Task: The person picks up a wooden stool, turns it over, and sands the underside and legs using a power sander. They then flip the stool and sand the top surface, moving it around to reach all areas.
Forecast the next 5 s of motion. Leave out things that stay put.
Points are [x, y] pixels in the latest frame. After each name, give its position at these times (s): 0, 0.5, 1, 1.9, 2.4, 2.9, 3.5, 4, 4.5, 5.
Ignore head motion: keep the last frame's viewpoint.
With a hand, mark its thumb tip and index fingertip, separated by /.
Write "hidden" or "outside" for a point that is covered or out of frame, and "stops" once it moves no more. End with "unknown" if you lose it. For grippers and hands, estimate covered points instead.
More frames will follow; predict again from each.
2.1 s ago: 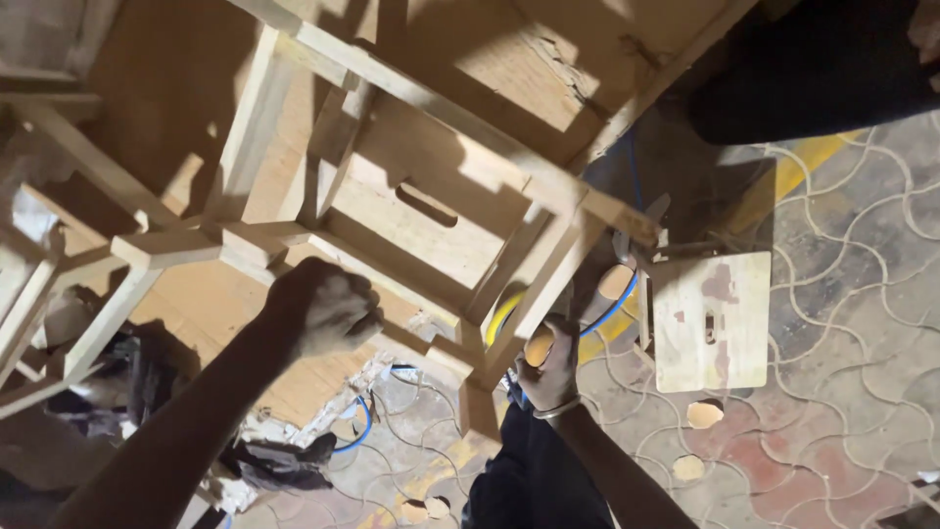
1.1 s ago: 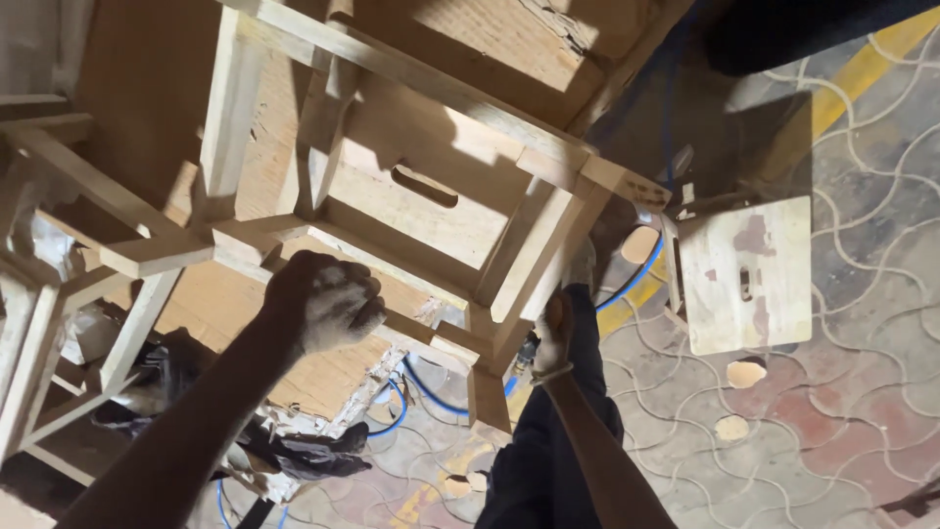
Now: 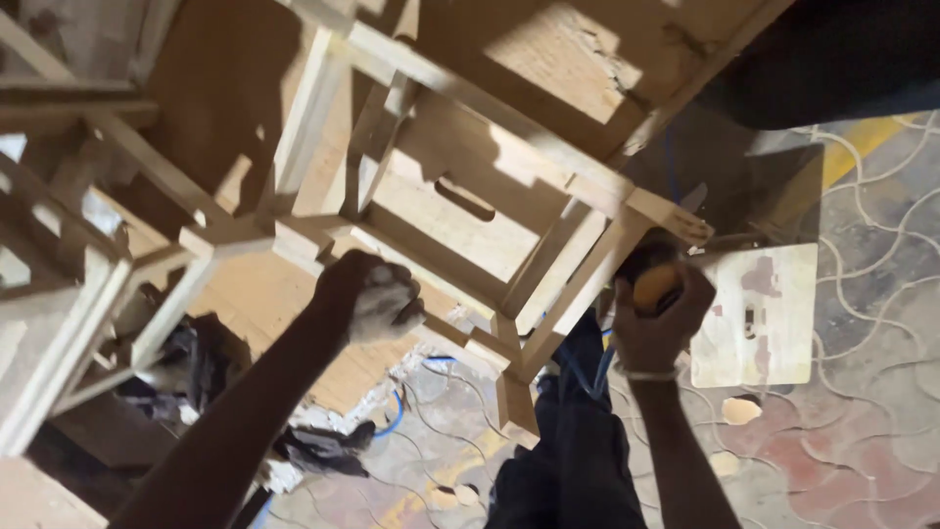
unfinished wooden stool with slotted seat: [452, 210] [443, 212] [382, 235] [393, 208] [379, 233] [390, 230] [382, 210] [394, 195] [390, 187] [448, 175]
yellow and orange power sander: [651, 279] [555, 283] [594, 309] [491, 306] [520, 267] [469, 297] [498, 320] [439, 315] [614, 134] [773, 164]
left hand: [382, 256]/[374, 278] [414, 294]/[390, 305] [459, 269]/[470, 292] [474, 248]/[477, 245] [357, 334]/[342, 349] [361, 328]/[351, 344] [358, 315]/[349, 332] [370, 306]/[359, 317] [393, 295]/[384, 303] [349, 215]/[354, 223]
right hand: [615, 284]/[667, 262] [547, 312]/[586, 273] [590, 324]/[617, 284] [493, 325]/[482, 295] [521, 292]/[528, 254] [474, 328]/[473, 288] [519, 337]/[505, 298] [466, 340]/[428, 329] [608, 200]/[624, 118] [746, 209]/[832, 119]

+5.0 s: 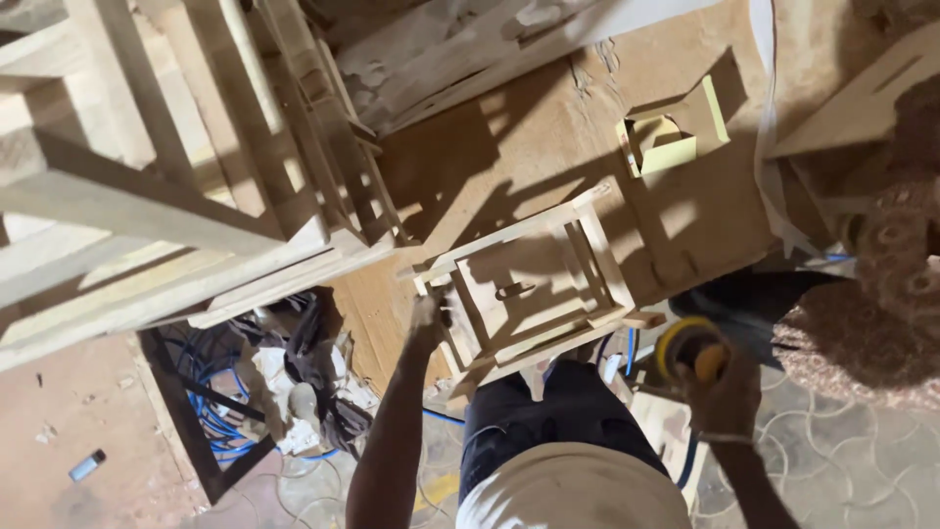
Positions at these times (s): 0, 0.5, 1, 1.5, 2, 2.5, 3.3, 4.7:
unfinished wooden stool with slotted seat: [521, 291] [512, 275] [527, 266] [533, 264] [480, 284] [485, 269] [519, 286] [527, 288]
yellow and orange power sander: [693, 353] [693, 366] [527, 307] [448, 333] [460, 375] [441, 342] [433, 315] [604, 255]
left hand: [444, 286]/[442, 292] [442, 323]/[450, 315] [455, 320]/[465, 308] [480, 346]/[477, 318] [435, 391]/[427, 362] [482, 384]/[426, 330] [428, 371]/[441, 360] [452, 357]/[449, 363]
right hand: [677, 371]/[719, 342] [674, 380]/[725, 346] [533, 329]/[527, 284] [453, 348]/[444, 306] [464, 402]/[453, 367] [450, 350]/[444, 327] [440, 339]/[433, 295] [597, 276]/[622, 227]

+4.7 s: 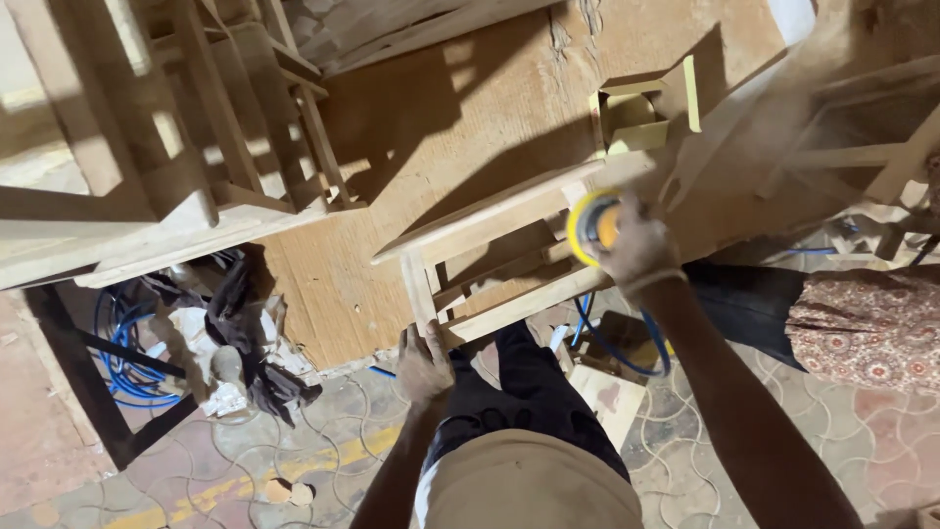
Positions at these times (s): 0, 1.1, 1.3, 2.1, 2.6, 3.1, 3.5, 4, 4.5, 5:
unfinished wooden stool with slotted seat: [517, 257] [500, 256] [501, 262] [493, 260] [493, 266] [506, 261] [505, 270] [513, 258] [511, 264] [515, 256]
yellow and orange power sander: [602, 228] [604, 247] [617, 254] [523, 289] [533, 286] [477, 313] [583, 287] [640, 254] [582, 226] [415, 274]
left hand: [432, 326]/[427, 329] [429, 322]/[426, 321] [428, 323]/[425, 322] [405, 325]/[419, 314] [414, 315]/[421, 303] [416, 313]/[428, 308] [452, 315]/[403, 291] [435, 304]/[398, 285] [433, 310]/[399, 291] [332, 365]/[323, 344]
right hand: [592, 249]/[625, 199] [593, 261]/[634, 221] [593, 271]/[633, 232] [513, 310]/[546, 261] [526, 306]/[543, 259] [481, 334]/[481, 295] [563, 300]/[600, 265] [632, 266]/[644, 235] [565, 248]/[592, 199] [398, 303]/[385, 280]

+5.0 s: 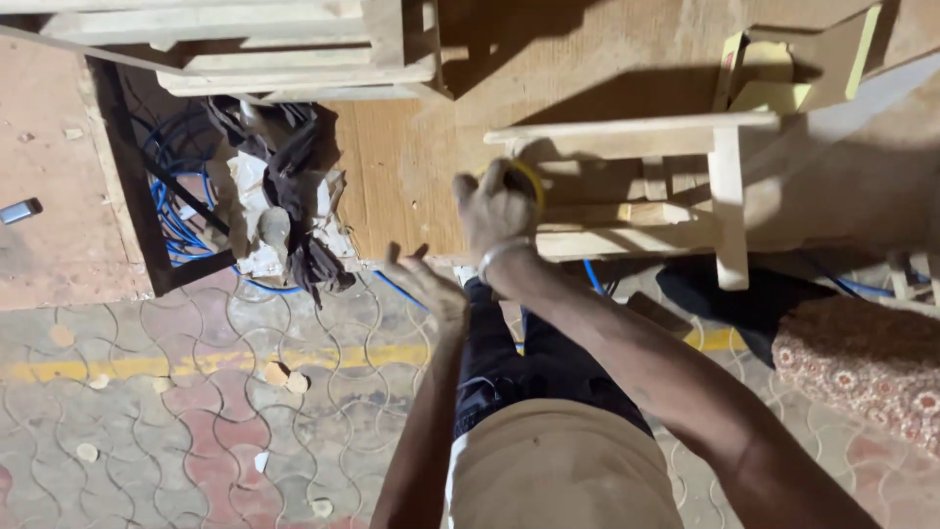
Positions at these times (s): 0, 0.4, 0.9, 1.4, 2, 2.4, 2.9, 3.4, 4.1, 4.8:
unfinished wooden stool with slotted seat: [624, 191] [621, 190] [608, 198] [618, 183] [611, 196] [617, 181] [611, 185] [609, 178] [623, 172] [620, 164]
yellow and orange power sander: [511, 188] [570, 260] [729, 147] [499, 128] [644, 105] [544, 109] [664, 91] [698, 105] [647, 270] [514, 262]
left hand: [407, 259]/[394, 241] [491, 209]/[494, 208] [522, 229]/[495, 212] [532, 225]/[501, 204] [528, 231]/[503, 219] [527, 228]/[501, 213] [524, 221]/[498, 209] [524, 220]/[501, 208] [525, 215]/[507, 205] [529, 194]/[499, 185]
right hand: [485, 215]/[479, 187] [572, 285]/[571, 257] [704, 164]/[759, 120] [506, 169]/[490, 106] [627, 110]/[627, 59] [546, 149]/[531, 95] [648, 133]/[681, 70] [688, 124]/[709, 67] [653, 276]/[668, 243] [516, 271]/[512, 246]

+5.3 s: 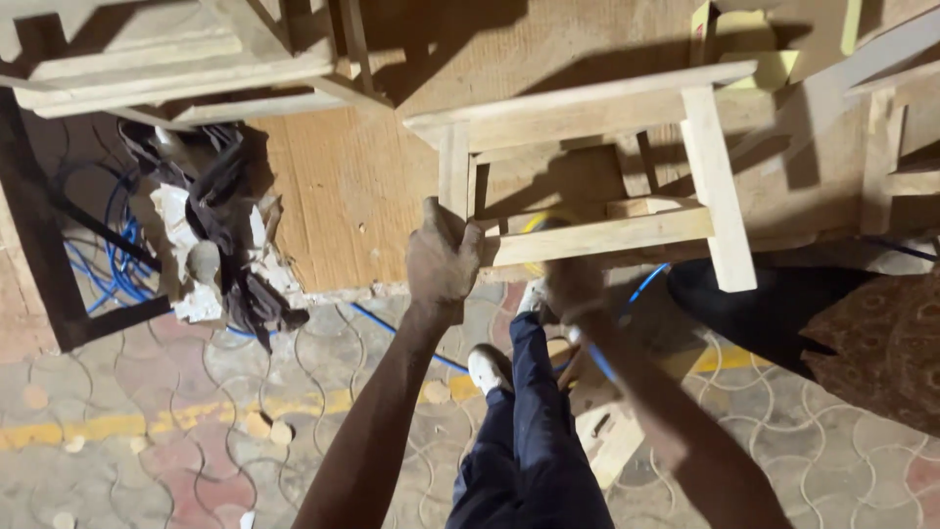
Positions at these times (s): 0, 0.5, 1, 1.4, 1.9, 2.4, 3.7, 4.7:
unfinished wooden stool with slotted seat: [583, 173] [588, 175] [542, 185] [590, 188] [622, 212] [611, 210] [610, 210] [616, 197]
yellow and orange power sander: [546, 245] [575, 249] [739, 397] [825, 218] [493, 166] [470, 223] [627, 248] [557, 245]
left hand: [477, 224]/[451, 219] [484, 227]/[449, 182] [626, 202]/[596, 199] [473, 194]/[499, 184] [520, 247]/[510, 216] [515, 237]/[509, 199] [508, 230]/[496, 207] [508, 234]/[497, 206]
right hand: [548, 274]/[546, 229] [574, 267]/[581, 230] [711, 409]/[782, 396] [788, 245]/[927, 147] [491, 186]/[507, 116] [476, 266]/[461, 177] [611, 286]/[627, 219] [544, 305]/[536, 224]

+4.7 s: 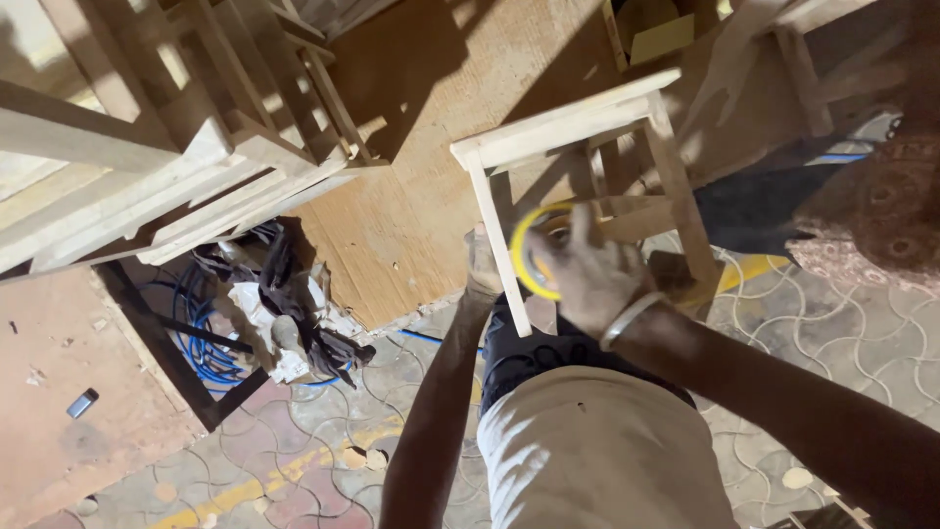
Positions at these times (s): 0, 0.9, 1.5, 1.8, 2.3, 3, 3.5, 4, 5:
unfinished wooden stool with slotted seat: [585, 194] [561, 220] [575, 221] [572, 225] [578, 220] [570, 219] [579, 217] [582, 193] [586, 195]
yellow and orange power sander: [549, 251] [676, 206] [689, 238] [654, 172] [532, 196] [715, 212] [605, 245] [625, 91] [652, 77]
left hand: [509, 246]/[494, 227] [472, 245]/[503, 247] [484, 240]/[511, 243] [475, 239]/[507, 245] [480, 243]/[506, 253] [473, 248]/[503, 249] [482, 241]/[510, 244] [514, 227]/[481, 180] [507, 229]/[474, 183]
right hand: [553, 297]/[529, 241] [670, 233]/[681, 175] [687, 267]/[690, 214] [662, 200]/[649, 135] [559, 217]/[527, 169] [714, 238]/[724, 185] [612, 272]/[595, 250] [623, 131]/[606, 101] [638, 113]/[642, 76]

